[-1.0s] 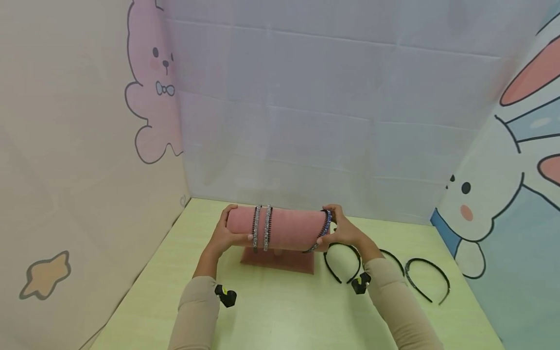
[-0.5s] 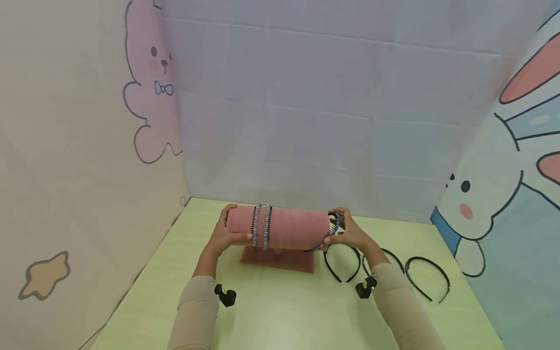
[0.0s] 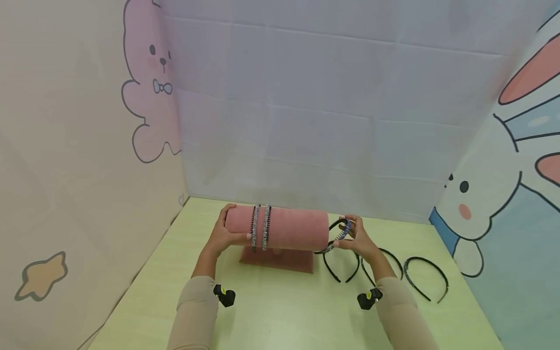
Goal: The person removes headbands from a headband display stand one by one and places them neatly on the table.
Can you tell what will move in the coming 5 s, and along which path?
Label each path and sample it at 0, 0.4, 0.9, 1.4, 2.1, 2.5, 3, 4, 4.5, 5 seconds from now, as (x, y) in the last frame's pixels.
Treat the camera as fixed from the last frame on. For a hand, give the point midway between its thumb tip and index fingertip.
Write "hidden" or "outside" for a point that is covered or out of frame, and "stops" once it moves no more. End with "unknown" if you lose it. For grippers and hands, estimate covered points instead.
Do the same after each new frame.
blue beaded headband: (338, 234) (340, 245) (339, 257) (337, 266) (328, 284) (322, 292) (315, 295) (308, 298) stops
right hand: (339, 228) (345, 237) (343, 245) (338, 254) (325, 270) (318, 277) (311, 280) (307, 283) (309, 282) (311, 277)

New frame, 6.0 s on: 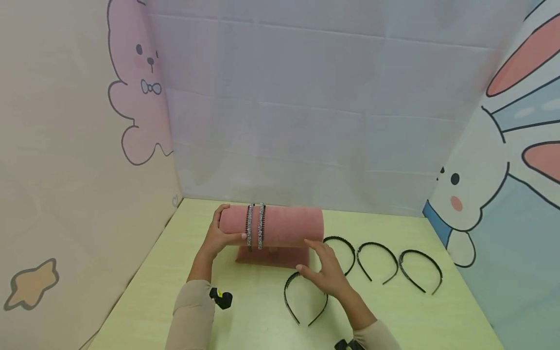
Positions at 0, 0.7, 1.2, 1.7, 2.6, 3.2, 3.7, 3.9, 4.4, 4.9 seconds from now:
right hand: (300, 254) (292, 238) (287, 229) (280, 221) (266, 213) (258, 212) (255, 215) (256, 217) (258, 218) (260, 218)

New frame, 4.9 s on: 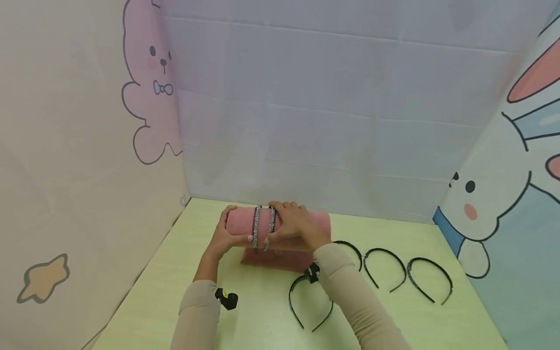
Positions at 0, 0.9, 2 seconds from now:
silver rhinestone headband: (272, 227) (280, 226) (291, 227)
right hand: (266, 220) (275, 220) (285, 220)

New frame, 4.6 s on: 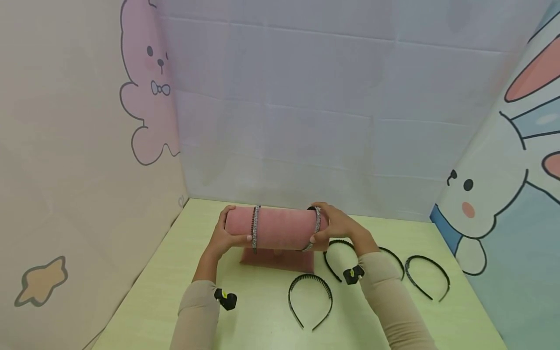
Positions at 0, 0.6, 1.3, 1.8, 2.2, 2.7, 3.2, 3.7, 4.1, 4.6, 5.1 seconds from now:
silver rhinestone headband: (317, 227) (322, 228) (328, 228) (335, 231) (339, 234) (344, 238) (345, 243) (346, 253) (347, 260) (348, 269) (349, 278)
right hand: (310, 221) (316, 221) (321, 224) (328, 225) (333, 229) (340, 232) (344, 237) (347, 244) (348, 249) (346, 260) (346, 268)

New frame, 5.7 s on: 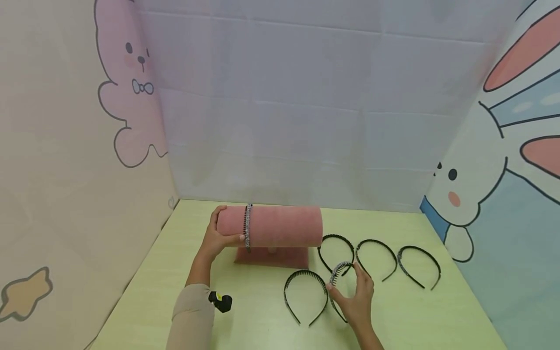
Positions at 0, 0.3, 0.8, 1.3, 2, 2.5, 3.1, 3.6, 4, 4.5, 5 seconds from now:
silver rhinestone headband: (345, 285) (348, 292) (351, 297) (350, 299) (354, 297) (352, 295) (350, 299) stops
right hand: (341, 274) (345, 278) (345, 282) (345, 284) (344, 283) (345, 280) (348, 280) (350, 279) (346, 267) (342, 253) (333, 239)

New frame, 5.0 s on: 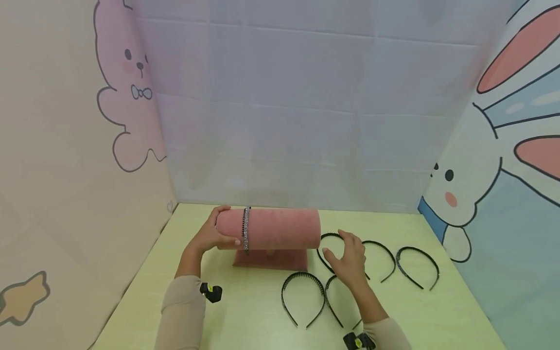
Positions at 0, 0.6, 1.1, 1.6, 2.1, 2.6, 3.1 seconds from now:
right hand: (331, 240) (313, 222) (300, 216) (290, 216) (280, 213) (267, 209) (252, 213)

